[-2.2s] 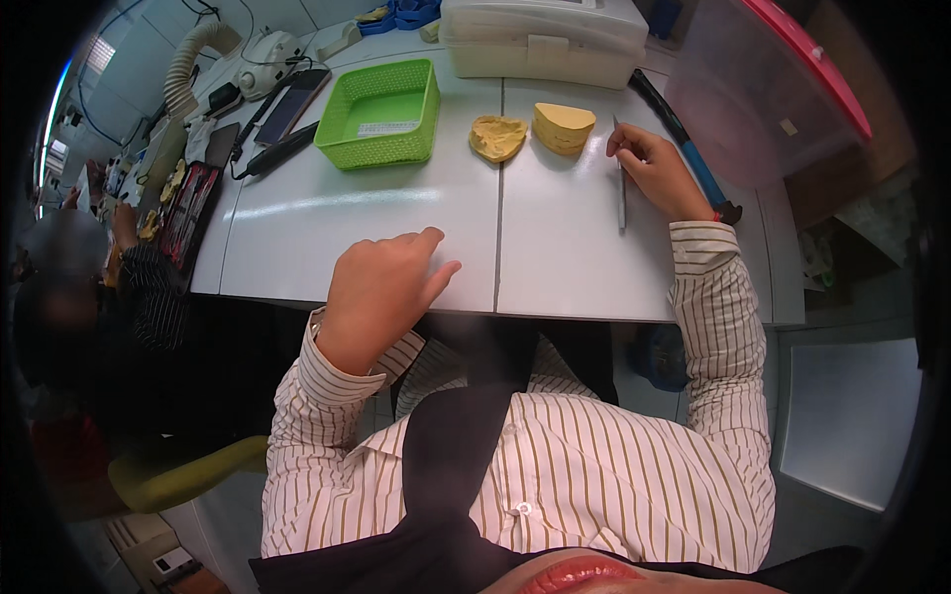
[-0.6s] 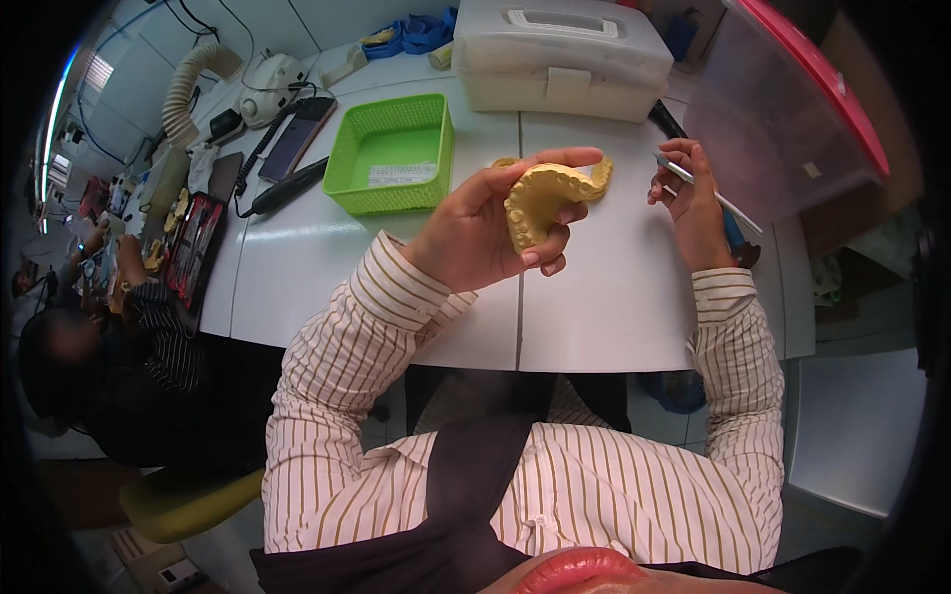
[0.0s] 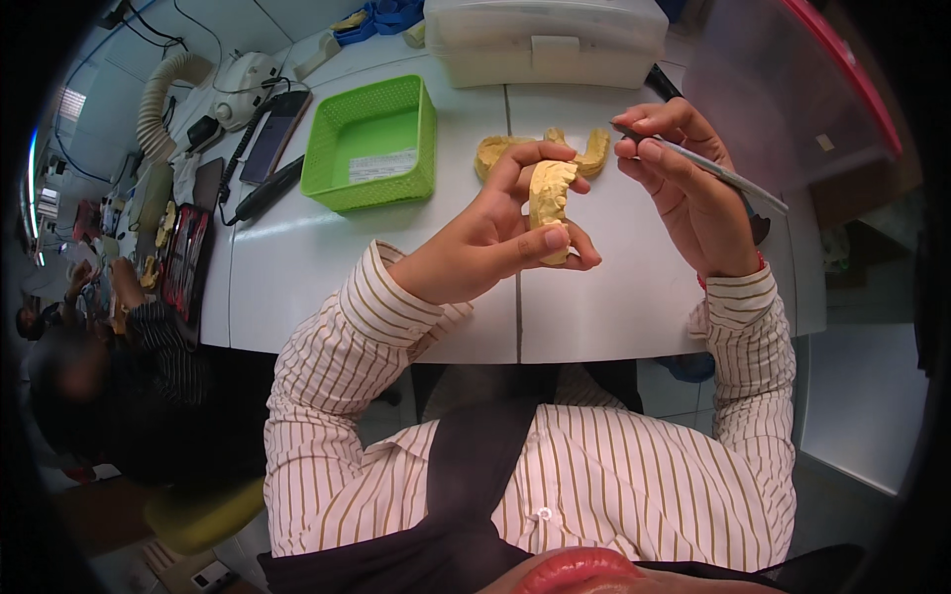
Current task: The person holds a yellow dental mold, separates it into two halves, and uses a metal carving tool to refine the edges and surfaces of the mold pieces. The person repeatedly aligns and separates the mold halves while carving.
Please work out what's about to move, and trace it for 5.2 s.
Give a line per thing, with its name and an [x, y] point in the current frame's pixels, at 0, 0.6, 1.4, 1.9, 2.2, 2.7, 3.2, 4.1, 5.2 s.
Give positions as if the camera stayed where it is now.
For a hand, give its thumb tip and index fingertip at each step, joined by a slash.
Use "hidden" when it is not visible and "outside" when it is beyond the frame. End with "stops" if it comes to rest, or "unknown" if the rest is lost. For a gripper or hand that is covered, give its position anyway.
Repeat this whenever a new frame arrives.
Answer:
metal carving knife: [701, 165] [683, 252] [677, 265] [681, 255] [679, 258] [684, 248] [687, 249] [657, 274] [654, 277]
left hand: [564, 232]/[569, 146] [591, 259]/[569, 153] [583, 254]/[559, 156] [583, 255]/[557, 159] [585, 255]/[557, 159] [580, 257]/[555, 163] [580, 260]/[547, 162] [566, 241]/[548, 184] unknown
right hand: [654, 146]/[641, 127] [614, 241]/[633, 228] [600, 252]/[622, 241] [601, 250]/[617, 234] [600, 254]/[618, 238] [607, 238]/[619, 229] [619, 238]/[634, 214] [591, 242]/[604, 232] [589, 245]/[596, 232]

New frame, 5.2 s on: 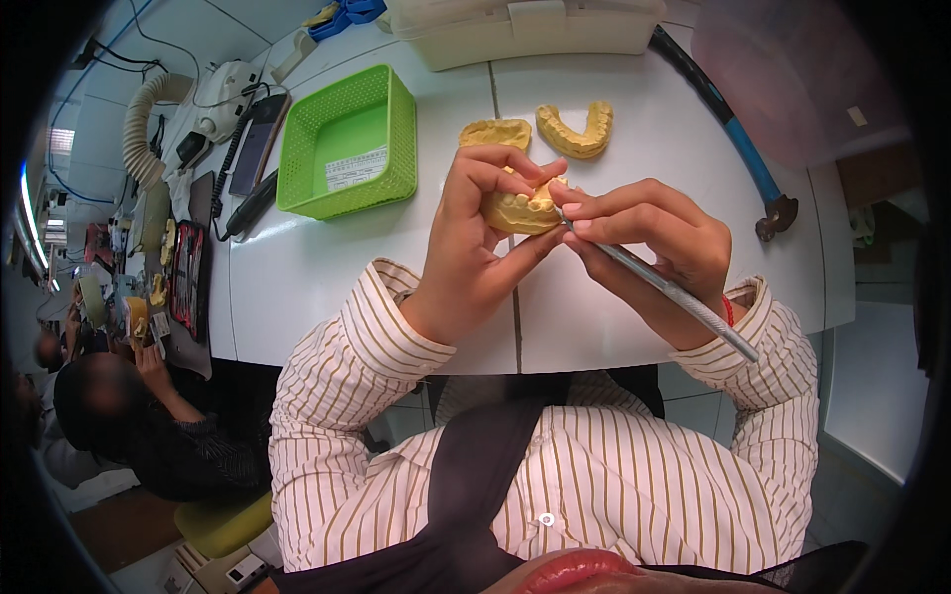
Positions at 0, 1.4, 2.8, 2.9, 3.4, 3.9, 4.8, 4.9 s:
metal carving knife: [654, 281] [686, 253] [659, 286] [663, 284] [664, 288] [662, 299] [653, 304] [652, 303]
yellow upper dental mold half: hidden [528, 214] [529, 231] [530, 231] stops
right hand: [579, 243]/[584, 231] [603, 226]/[618, 202] [575, 261]/[583, 249] [578, 259]/[585, 250] [581, 272]/[597, 254] [573, 285]/[599, 261] [565, 280]/[593, 260] [564, 278]/[593, 257]

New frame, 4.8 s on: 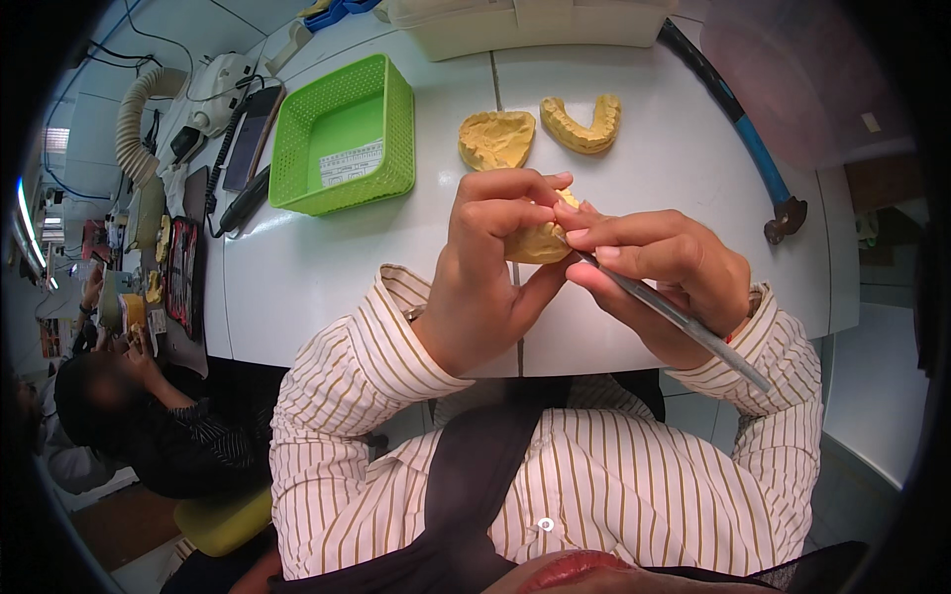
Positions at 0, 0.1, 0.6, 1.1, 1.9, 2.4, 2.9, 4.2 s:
metal carving knife: [666, 309] [665, 308] [673, 311] [668, 314] [682, 320] [677, 323] stops
right hand: [575, 281]/[605, 262] [574, 279]/[605, 260] [584, 285]/[618, 264] [575, 282]/[606, 267] [585, 284]/[626, 267] [575, 289]/[611, 273] [567, 275]/[606, 255] [569, 279]/[609, 266]

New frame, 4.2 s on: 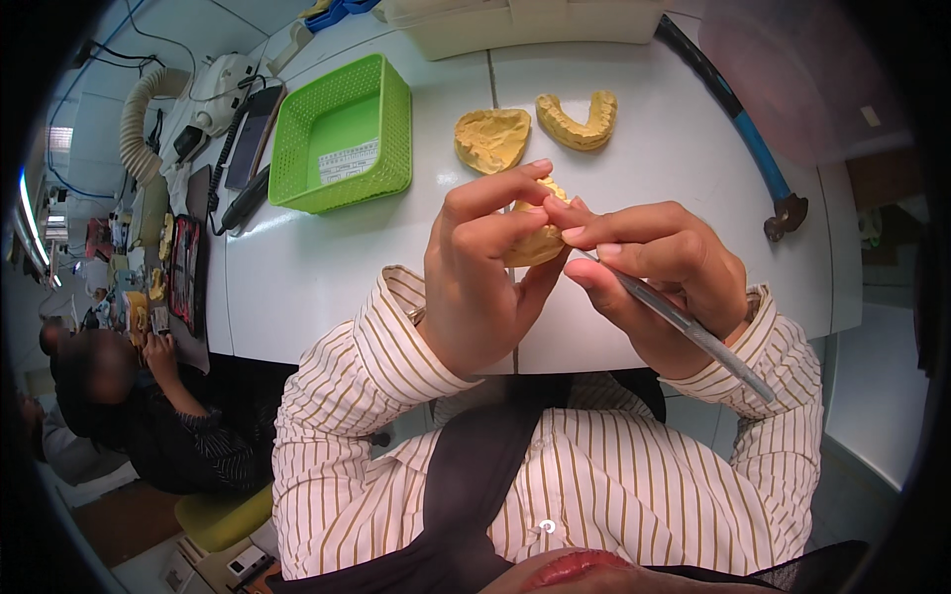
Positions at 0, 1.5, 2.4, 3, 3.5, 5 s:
metal carving knife: [672, 315] [693, 298] [664, 332] [658, 342] [670, 332] [672, 234]
yellow upper dental mold half: [535, 241] [542, 244] [539, 268] [542, 254] [537, 257] [520, 237]
left hand: [563, 244]/[535, 213] [584, 263]/[544, 214] [581, 288]/[555, 233] [572, 265]/[543, 229] [572, 269]/[537, 227] [566, 268]/[524, 205]
right hand: [567, 276]/[607, 263] [614, 296]/[653, 252] [575, 327]/[601, 295] [562, 320]/[596, 287] [569, 309]/[607, 285] [604, 238]/[627, 204]

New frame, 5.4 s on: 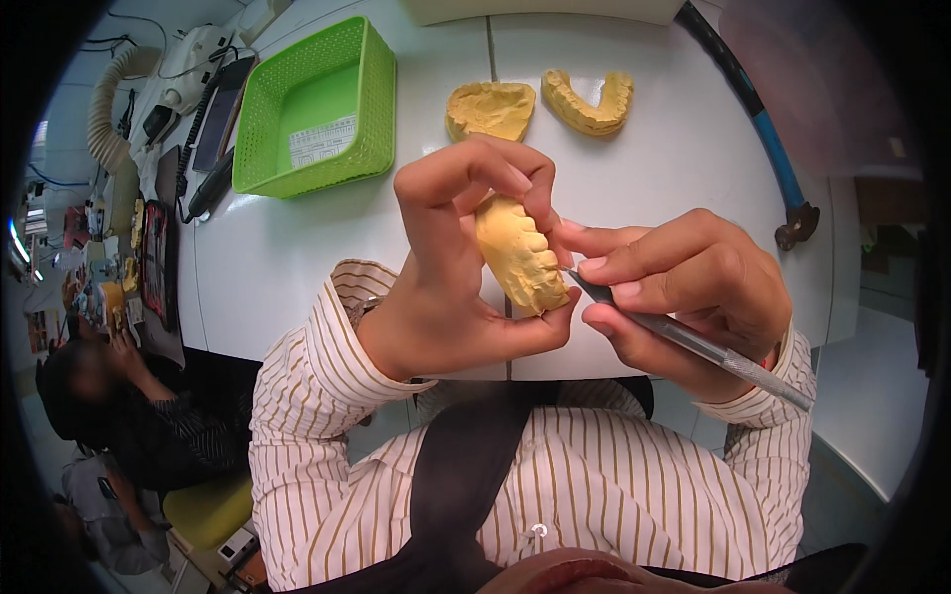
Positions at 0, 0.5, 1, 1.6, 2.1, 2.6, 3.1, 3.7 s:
metal carving knife: [689, 339] [681, 370] [673, 370] [674, 368] [671, 366] [673, 362] [726, 304] [735, 235]
yellow upper dental mold half: [520, 257] [514, 279] [513, 278] [513, 268] [515, 266] [516, 263] [525, 321] [527, 257]
left hand: [571, 298]/[521, 175] [589, 327]/[518, 210] [587, 310]/[528, 209] [585, 322]/[522, 190] [587, 329]/[523, 189] [584, 320]/[530, 178] [575, 342]/[603, 234] [570, 268]/[530, 242]
right hand: [592, 315]/[632, 296] [582, 348]/[605, 334] [578, 341]/[594, 329] [577, 334]/[588, 329] [575, 332]/[584, 327] [576, 328]/[586, 322] [654, 309]/[702, 269] [769, 204]/[677, 155]

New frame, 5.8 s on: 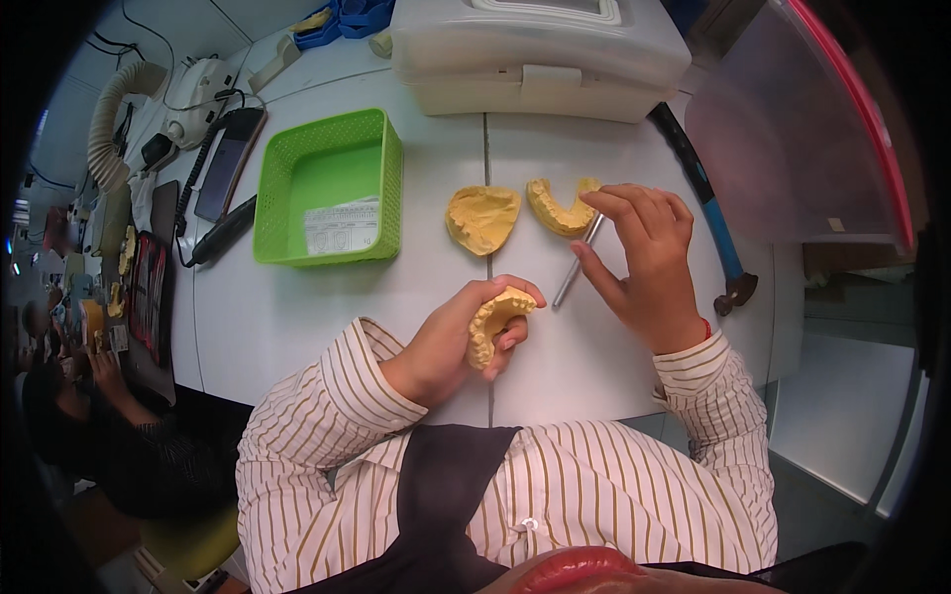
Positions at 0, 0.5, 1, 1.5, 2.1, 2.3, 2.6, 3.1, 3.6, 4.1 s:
yellow upper dental mold half: [493, 321] [453, 302] [463, 305] [470, 310] [465, 302] [465, 298] [460, 300] [471, 303] [487, 302] [505, 307]
yellow U-shaped lower dental mold half: [563, 212] [563, 212] [563, 212] [563, 212] [572, 214] [566, 246] [597, 269] [624, 277] [619, 260] [552, 312]
flat rounded yellow dental cast: [483, 218] [503, 219] [643, 183] [634, 171] stops
left hand: [497, 277]/[541, 309] [435, 251]/[497, 262] [445, 250]/[504, 264] [450, 257]/[511, 270] [442, 246]/[504, 260] [437, 242]/[501, 256] [434, 244]/[500, 251] [445, 249]/[521, 255] [455, 252]/[521, 252] [478, 260]/[529, 252]
right hand: [590, 244]/[595, 192] [517, 261]/[509, 180] [640, 218]/[656, 160] [631, 208]/[640, 149] [588, 251]/[582, 223] [601, 264]/[571, 247] [648, 223]/[600, 254] [642, 271]/[616, 237] [655, 230]/[582, 220] [552, 365]/[563, 261]

